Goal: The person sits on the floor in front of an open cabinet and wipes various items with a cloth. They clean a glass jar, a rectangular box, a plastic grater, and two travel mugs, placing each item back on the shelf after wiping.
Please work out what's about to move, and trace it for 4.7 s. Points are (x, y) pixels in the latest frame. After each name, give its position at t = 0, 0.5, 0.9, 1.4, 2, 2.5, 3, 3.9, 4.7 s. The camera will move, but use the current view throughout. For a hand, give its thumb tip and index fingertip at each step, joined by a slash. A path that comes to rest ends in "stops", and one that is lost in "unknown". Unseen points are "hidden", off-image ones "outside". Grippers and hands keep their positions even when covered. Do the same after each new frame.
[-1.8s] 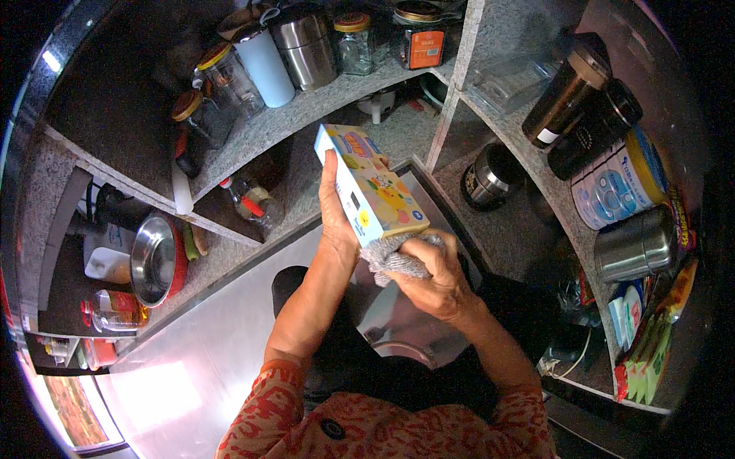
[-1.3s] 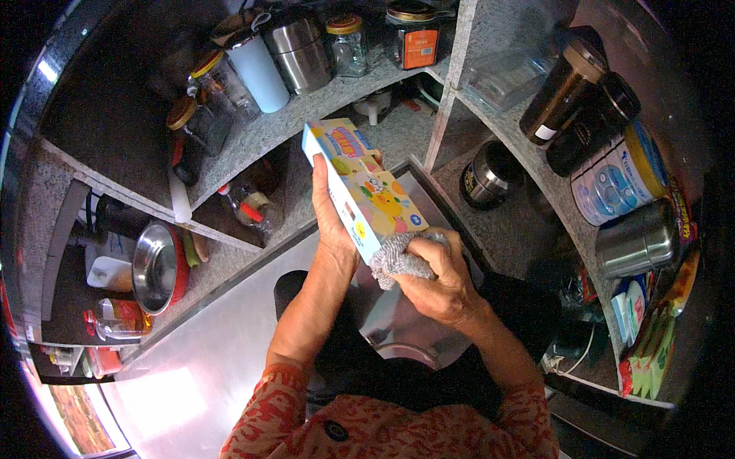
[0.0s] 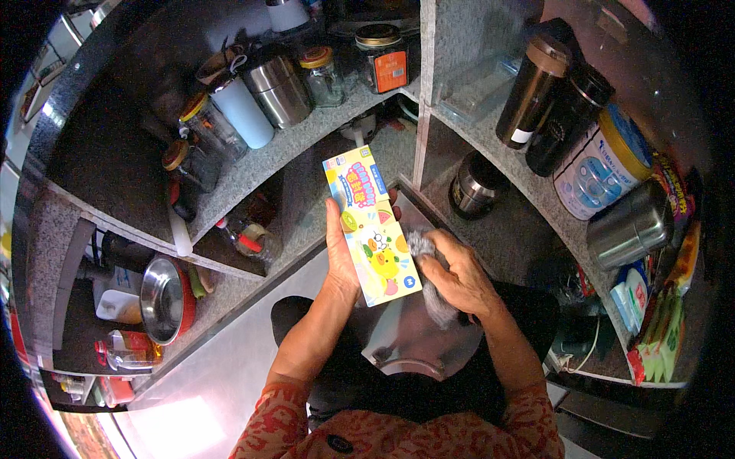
colorful rectangular cardboard box: (372, 225) (406, 230) (387, 237) (341, 212) (284, 170) (270, 157) (259, 156) stops
grey cleaning cloth: (430, 273) (396, 262) (445, 228) (391, 287) (289, 255) (279, 217) (348, 224) (467, 227) (340, 240)
long clear plastic grater tray: (477, 92) (477, 92) (477, 92) (477, 92) (477, 92) (477, 92) (477, 92) (481, 88) (370, 228)
left hand: (326, 197)/(381, 185) (368, 211)/(419, 219) (341, 204)/(398, 206) (306, 206)/(343, 196) (256, 201)/(257, 200) (220, 175)/(223, 176) (298, 171)/(276, 157) (477, 118)/(435, 86) (360, 303)/(300, 273)
right hand: (420, 263)/(420, 243) (413, 286)/(398, 263) (436, 243)/(437, 223) (365, 251)/(361, 252) (276, 201)/(275, 207) (264, 195)/(271, 175) (329, 201)/(331, 197) (473, 209)/(464, 199) (355, 259)/(338, 237)

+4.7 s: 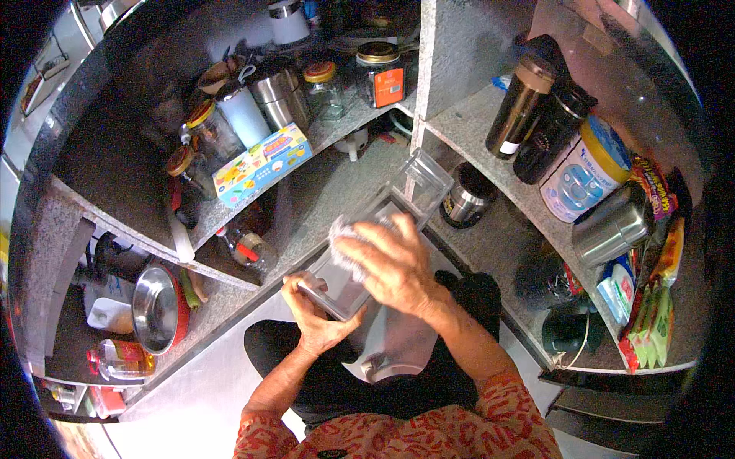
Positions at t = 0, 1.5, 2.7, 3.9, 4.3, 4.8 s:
grey cleaning cloth: (348, 244) (406, 243) (343, 234) (350, 292) (369, 310) (369, 255)
long clear plastic grater tray: (374, 233) (351, 276) (356, 296) (337, 263) (352, 265) (362, 280)
left hand: (363, 305)/(306, 278) (341, 330)/(297, 285) (330, 263)/(356, 269) (316, 251)/(343, 256) (332, 253)/(358, 253) (347, 263)/(368, 262)
right hand: (361, 263)/(347, 241) (394, 235)/(391, 218) (350, 262)/(337, 228) (360, 322)/(345, 289) (382, 324)/(364, 309) (382, 264)/(363, 245)

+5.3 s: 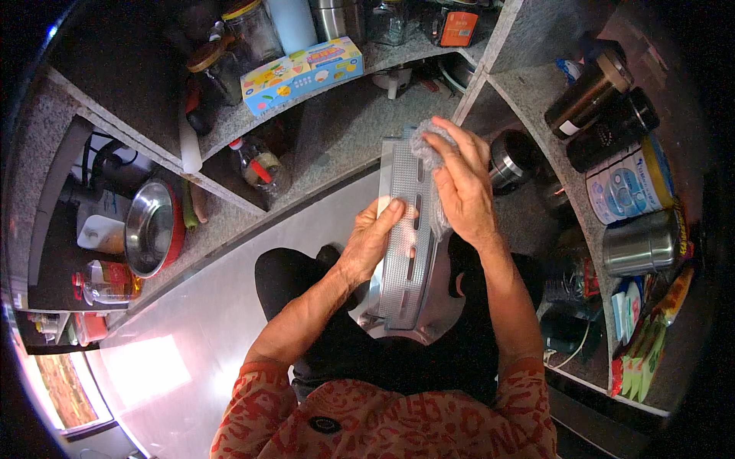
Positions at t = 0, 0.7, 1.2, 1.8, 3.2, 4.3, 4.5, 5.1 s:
grey cleaning cloth: (430, 155) (428, 235) (462, 192) (458, 216) (475, 230) (432, 225) (438, 217) (415, 238)
long clear plastic grater tray: (408, 232) (381, 212) (424, 187) (402, 209) (414, 235) (364, 210) (367, 211) (349, 194)
left hand: (397, 200)/(412, 213) (385, 194)/(385, 195) (426, 227)/(417, 221) (414, 254)/(421, 239) (408, 273)/(425, 257) (425, 255)/(407, 237) (428, 259)/(409, 239) (416, 247)/(398, 222)
right hand: (441, 168)/(432, 135) (425, 211)/(418, 198) (475, 157)/(465, 159) (447, 224)/(450, 172) (456, 202)/(459, 209) (432, 217)/(426, 196) (439, 207)/(444, 184) (423, 246)/(413, 228)

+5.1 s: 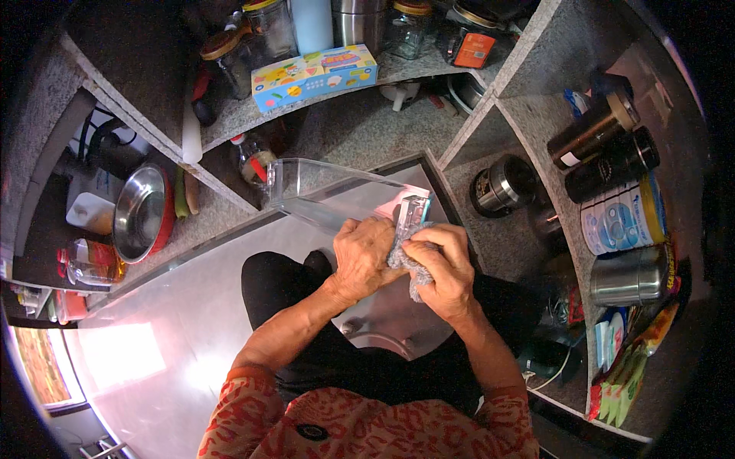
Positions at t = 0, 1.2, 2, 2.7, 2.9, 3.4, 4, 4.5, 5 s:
grey cleaning cloth: (411, 255) (418, 217) (446, 262) (416, 256) (448, 270) (470, 273) (463, 254) (460, 229) (440, 248)
long clear plastic grater tray: (348, 203) (382, 210) (378, 221) (392, 178) (387, 174) (393, 182) (419, 208) (407, 236) (403, 239)
left hand: (410, 262)/(395, 237) (353, 219)/(348, 229) (289, 163)/(328, 177) (400, 194)/(375, 169) (389, 187)/(370, 160) (377, 184)/(378, 163) (390, 187)/(405, 170) (391, 199)/(421, 200) (388, 200)/(410, 188)
right hand: (418, 263)/(411, 245) (413, 218)/(433, 181) (429, 249)/(445, 239) (411, 248)/(430, 230) (444, 263)/(459, 243) (467, 267)/(489, 252) (460, 255)/(465, 233) (458, 221)/(468, 198) (441, 256)/(441, 225)

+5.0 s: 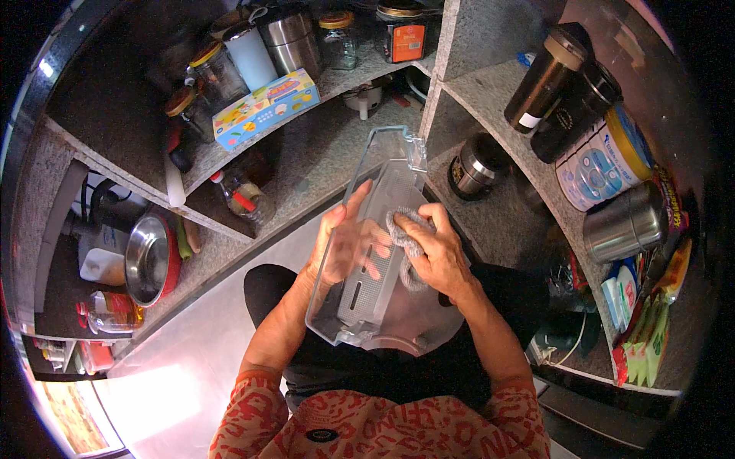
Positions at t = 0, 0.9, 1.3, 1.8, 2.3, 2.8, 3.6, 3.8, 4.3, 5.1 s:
grey cleaning cloth: (407, 239) (390, 246) (412, 212) (359, 288) (398, 264) (427, 215) (437, 282) (463, 243) (355, 254) (363, 313)
long clear plastic grater tray: (369, 238) (377, 239) (391, 242) (383, 231) (375, 228) (376, 228) (364, 222) (375, 225) (378, 230) (400, 240)
left hand: (340, 204)/(371, 189) (356, 211)/(374, 185) (374, 219)/(394, 189) (361, 203)/(379, 179) (345, 203)/(372, 172) (337, 200)/(377, 176) (328, 190)/(368, 169) (345, 196)/(370, 171) (340, 186)/(378, 182) (384, 200)/(401, 190)
right hand: (411, 247)/(402, 217) (397, 255)/(388, 233) (406, 215)/(418, 180) (376, 295)/(358, 283) (414, 280)/(396, 266) (429, 204)/(417, 201) (441, 293)/(427, 276) (460, 246)/(447, 230) (357, 261)/(343, 234) (377, 310)/(374, 308)

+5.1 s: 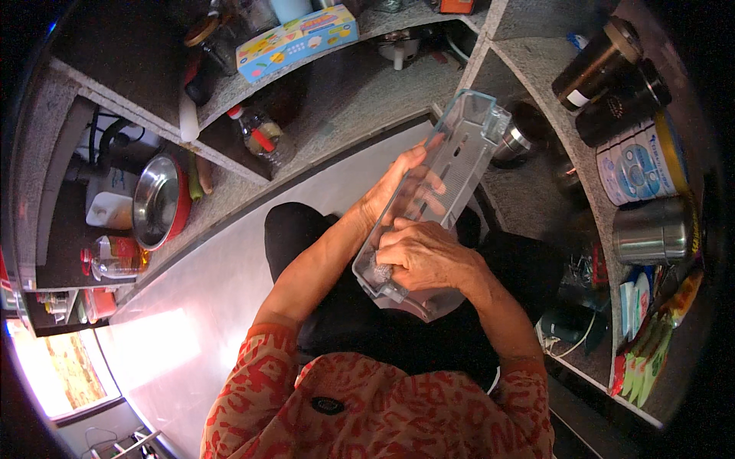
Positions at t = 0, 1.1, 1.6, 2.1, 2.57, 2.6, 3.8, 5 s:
grey cleaning cloth: (382, 271) (472, 213) (471, 238) (400, 272) (472, 223) (471, 219) (511, 102) (506, 98)
long clear plastic grater tray: (432, 195) (418, 187) (408, 170) (436, 163) (502, 106) (504, 102) (542, 40) (542, 30)
left hand: (422, 148)/(437, 143) (398, 135)/(420, 132) (388, 128)/(393, 127) (413, 132)/(404, 127) (446, 152)/(441, 123) (448, 146)/(444, 120) (513, 32)/(504, 39) (308, 53)/(281, 20)
right hand: (398, 268)/(395, 266) (460, 200)/(459, 204) (451, 250)/(448, 239) (422, 273)/(410, 257) (458, 220)/(466, 195) (459, 214)/(467, 189) (506, 92)/(518, 91) (506, 77)/(503, 79)

